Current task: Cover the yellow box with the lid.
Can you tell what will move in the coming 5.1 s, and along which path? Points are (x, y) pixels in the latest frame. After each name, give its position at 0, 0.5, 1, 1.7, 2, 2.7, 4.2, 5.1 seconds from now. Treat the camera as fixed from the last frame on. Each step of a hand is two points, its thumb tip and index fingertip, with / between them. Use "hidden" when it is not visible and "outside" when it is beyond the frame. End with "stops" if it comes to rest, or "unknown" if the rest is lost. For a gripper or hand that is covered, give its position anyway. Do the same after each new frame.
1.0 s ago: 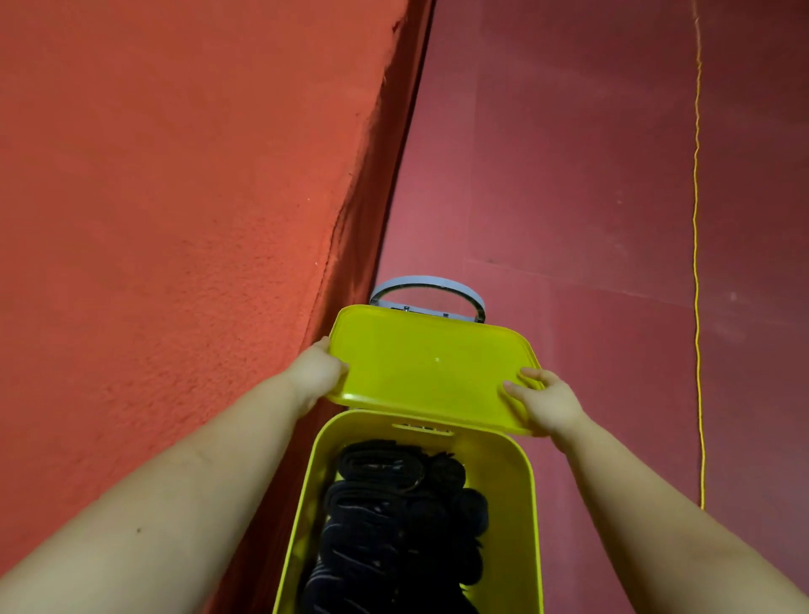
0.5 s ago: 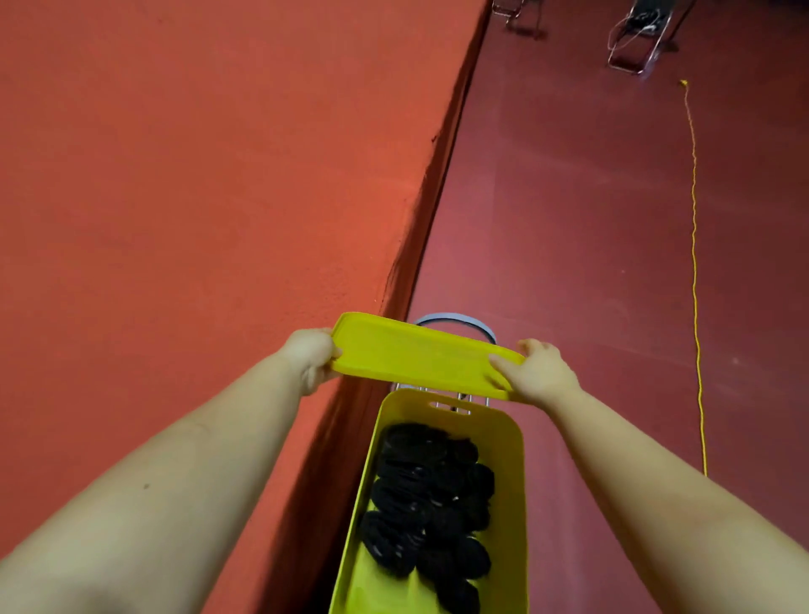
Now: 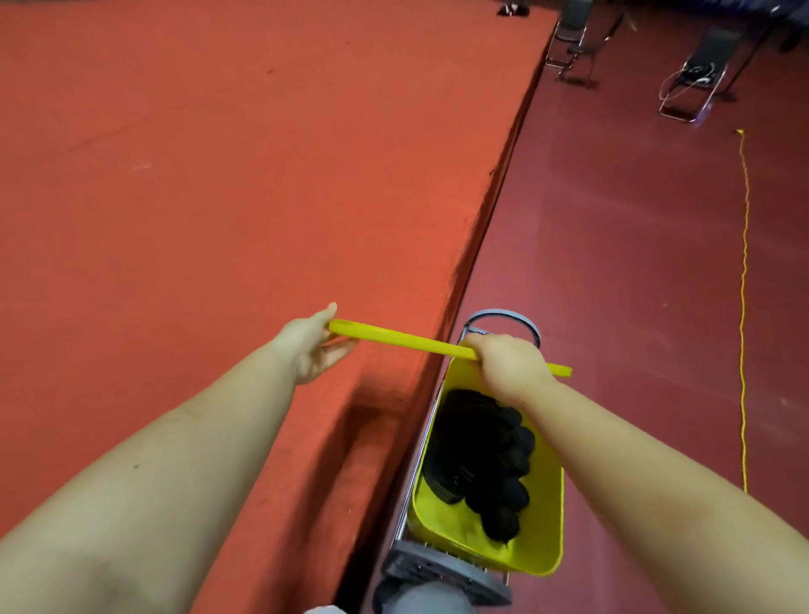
yellow plastic lid: (445, 349) (485, 386) (487, 420) (496, 443) stops
left hand: (333, 310)/(333, 325) (391, 391)/(380, 398) (405, 425)/(415, 415) (437, 438)/(437, 413) (436, 443)/(435, 416) (430, 482)/(420, 472) (422, 504)/(420, 485) (424, 504)/(422, 504)
right hand: (486, 356)/(469, 351) (522, 336)/(531, 351) (556, 404)/(554, 412) (554, 464)/(564, 458) (562, 479)/(568, 468) (556, 510)/(562, 516) (557, 538)/(562, 546) (545, 549)/(558, 549)

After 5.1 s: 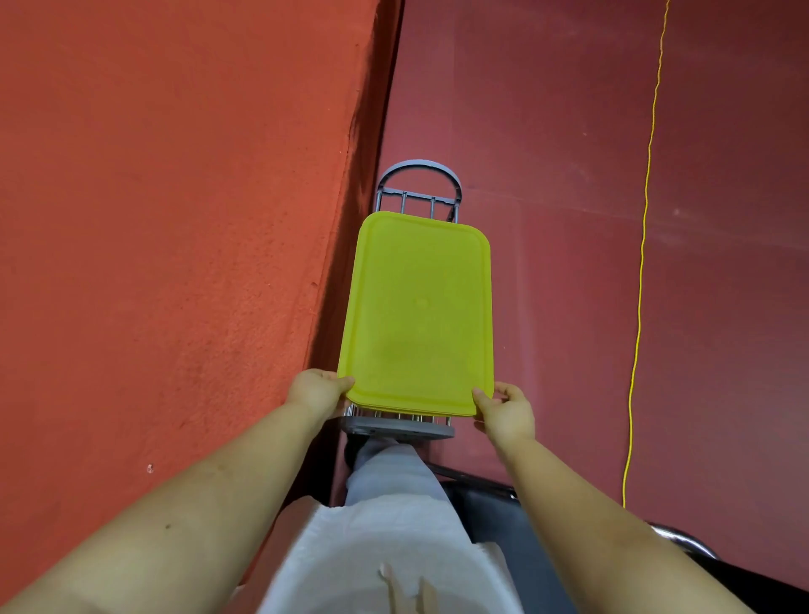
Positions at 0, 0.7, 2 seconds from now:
left hand: (351, 383)/(348, 384) (357, 390)/(348, 383) (392, 220)/(383, 221)
right hand: (473, 391)/(485, 387) (462, 400)/(481, 396) (459, 226)/(465, 238)

